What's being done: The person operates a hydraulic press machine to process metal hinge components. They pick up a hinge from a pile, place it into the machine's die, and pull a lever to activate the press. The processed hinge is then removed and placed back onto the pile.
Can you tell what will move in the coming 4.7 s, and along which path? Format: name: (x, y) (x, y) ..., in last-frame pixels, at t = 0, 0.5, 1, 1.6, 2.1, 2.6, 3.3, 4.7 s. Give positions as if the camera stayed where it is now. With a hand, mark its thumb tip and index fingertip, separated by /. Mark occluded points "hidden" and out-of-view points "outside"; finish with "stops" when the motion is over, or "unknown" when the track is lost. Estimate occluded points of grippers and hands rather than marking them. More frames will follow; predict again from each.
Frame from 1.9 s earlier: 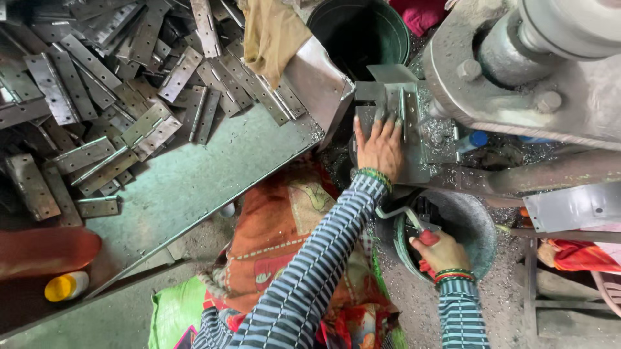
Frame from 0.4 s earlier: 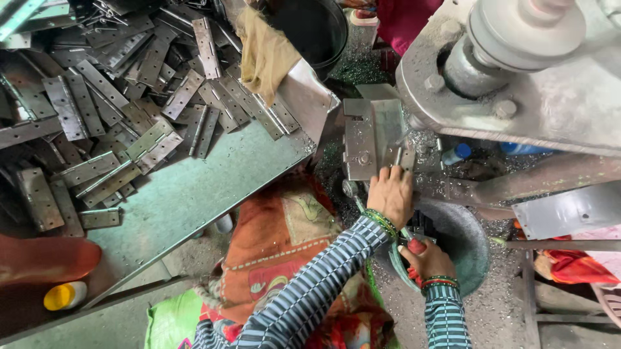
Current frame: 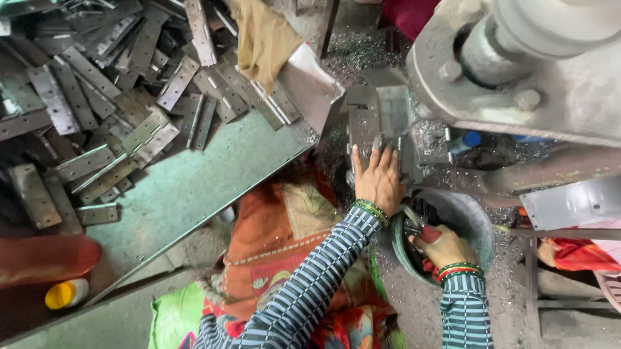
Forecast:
crank lever with red cloth-wrapped grip: (427, 234) (417, 239) stops
steel butt hinge: (398, 160) (395, 157) (392, 155) (393, 152) (391, 138) (389, 139) (390, 125) (387, 112)
left hand: (403, 187)/(393, 154) (403, 171)/(392, 140) (405, 175)/(389, 147) (396, 189)/(389, 154) (394, 172)/(387, 142) (386, 176)/(385, 154) (384, 160)/(385, 140) (385, 157)/(387, 138)
right hand: (414, 239)/(427, 240) (405, 240)/(418, 236) (401, 238)/(416, 235) (399, 242)/(412, 241) (399, 244)/(414, 240) (400, 242)/(415, 241) (396, 242)/(405, 247) (402, 240)/(416, 240)

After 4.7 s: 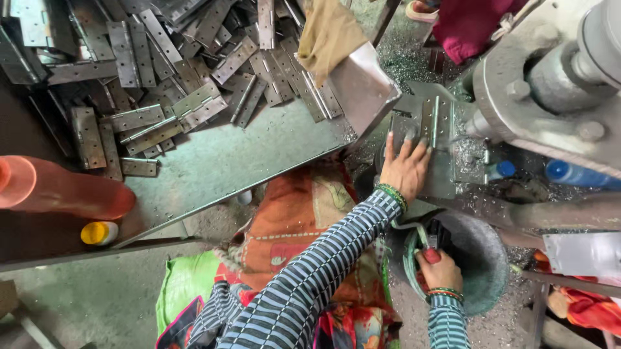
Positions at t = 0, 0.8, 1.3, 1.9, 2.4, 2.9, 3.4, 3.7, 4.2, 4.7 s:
crank lever with red cloth-wrapped grip: (430, 255) (446, 254) (442, 254) stops
steel butt hinge: (245, 100) (247, 92) (305, 154) (431, 178) (437, 168) stops
left hand: (419, 166)/(425, 148) (253, 99)/(246, 91) (290, 158)/(299, 152) (415, 199)/(424, 179) (432, 207)/(429, 168) (373, 217)/(380, 203) (337, 183)/(343, 172) (331, 183)/(339, 172) (323, 186)/(332, 174) (321, 185)/(329, 173)
right hand: (416, 251)/(429, 253) (428, 252)/(445, 259) (427, 252)/(443, 260) (427, 255)/(439, 266) (421, 256)/(440, 260) (408, 245)/(431, 231) (324, 213)/(334, 205) (322, 215)/(329, 204) (315, 222)/(316, 214) (313, 224)/(317, 217)

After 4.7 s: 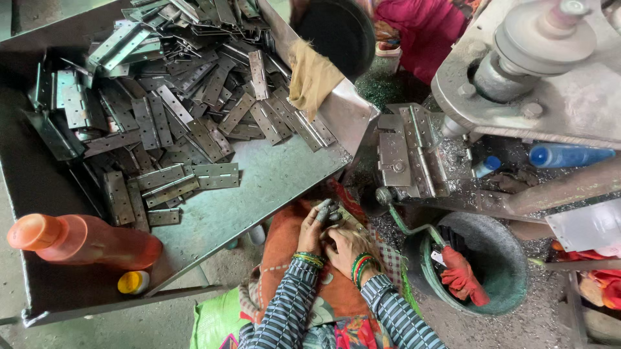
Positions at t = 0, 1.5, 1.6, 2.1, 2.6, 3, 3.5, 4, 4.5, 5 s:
crank lever with red cloth-wrapped grip: (449, 254) (449, 254) (449, 254) (449, 254) (449, 254) (449, 254) (449, 254) (464, 253) (450, 266) (447, 266)
left hand: (327, 207)/(332, 195) (337, 211)/(341, 197) (334, 210)/(338, 196) (337, 209)/(341, 197) (349, 213)/(353, 203) (348, 214)/(352, 203) (359, 220)/(357, 207) (440, 189)/(422, 171) (439, 208)/(426, 182) (431, 207)/(423, 178)
right hand: (325, 245)/(328, 238) (333, 241)/(333, 233) (331, 241)/(332, 232) (329, 241)/(334, 232) (339, 243)/(345, 238) (338, 241)/(347, 240) (384, 241)/(387, 234) (452, 265)/(474, 266) (435, 270)/(451, 272) (433, 265)/(450, 261)

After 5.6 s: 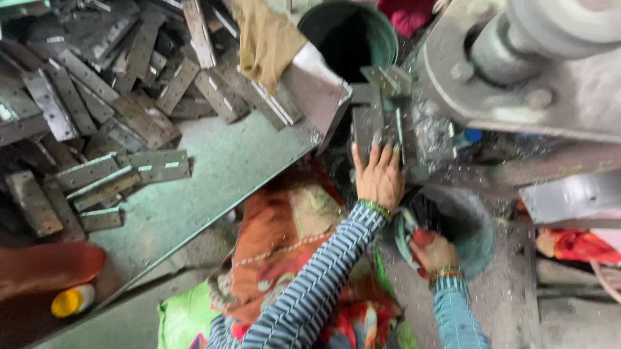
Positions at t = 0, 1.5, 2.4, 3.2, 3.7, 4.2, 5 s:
steel butt hinge: (399, 134) (395, 106) (396, 106) (419, 140) (402, 156) (402, 149) (398, 137)
left hand: (398, 176)/(394, 146) (383, 133)/(389, 114) (394, 133)/(391, 107) (416, 158)/(414, 138) (407, 183)/(392, 152) (407, 183)/(395, 150) (399, 177)/(392, 144)

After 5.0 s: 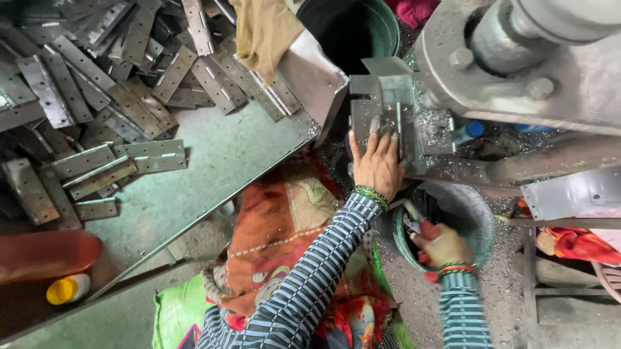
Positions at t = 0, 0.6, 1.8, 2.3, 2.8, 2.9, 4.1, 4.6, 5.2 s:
steel butt hinge: (399, 129) (398, 112) (395, 91) (395, 91) (395, 91) (395, 91) (395, 91) hidden hidden
steel butt hinge: (157, 156) (157, 156) (157, 156) (154, 156) (391, 149) (397, 151) (400, 127) (402, 112) (398, 100)
left hand: (400, 170)/(393, 137) (395, 143)/(395, 121) (237, 169)/(238, 150) (176, 132)/(177, 136) (367, 163)/(381, 154) (381, 167)/(392, 164) (398, 162)/(395, 136) (395, 145)/(397, 121) (390, 124)/(391, 108)
right hand: (414, 235)/(427, 238) (407, 236)/(422, 234) (397, 210)/(409, 214) (408, 227)/(422, 232) (408, 232)/(423, 233) stops

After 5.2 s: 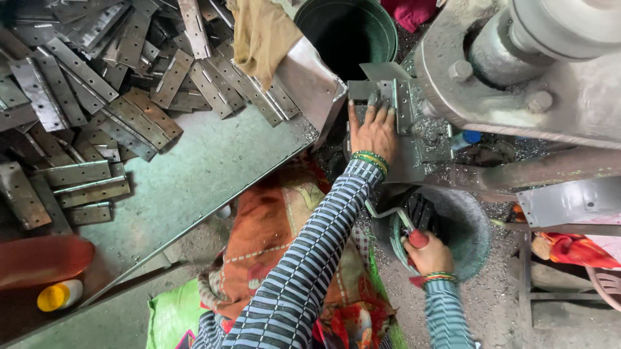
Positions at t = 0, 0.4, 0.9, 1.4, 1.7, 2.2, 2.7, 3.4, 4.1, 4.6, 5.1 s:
crank lever with red cloth-wrapped grip: (417, 238) (429, 231) (415, 237) (426, 230) (424, 229) (425, 231) (415, 237) (415, 237) (423, 235) (413, 237) (412, 237)
steel butt hinge: (395, 106) (395, 102) (396, 104) (399, 172) (409, 172) (397, 159) (399, 147) (396, 134) (395, 132) (393, 135) (397, 120)
left hand: (387, 129)/(388, 113) (384, 124)/(389, 105) (380, 128)/(390, 106) (385, 197)/(396, 173) (405, 184)/(418, 167) (394, 193)/(396, 159) (402, 180)/(395, 149) (397, 170)/(393, 140) (390, 170)/(391, 143) (390, 170)/(392, 144) (389, 152)/(391, 130)

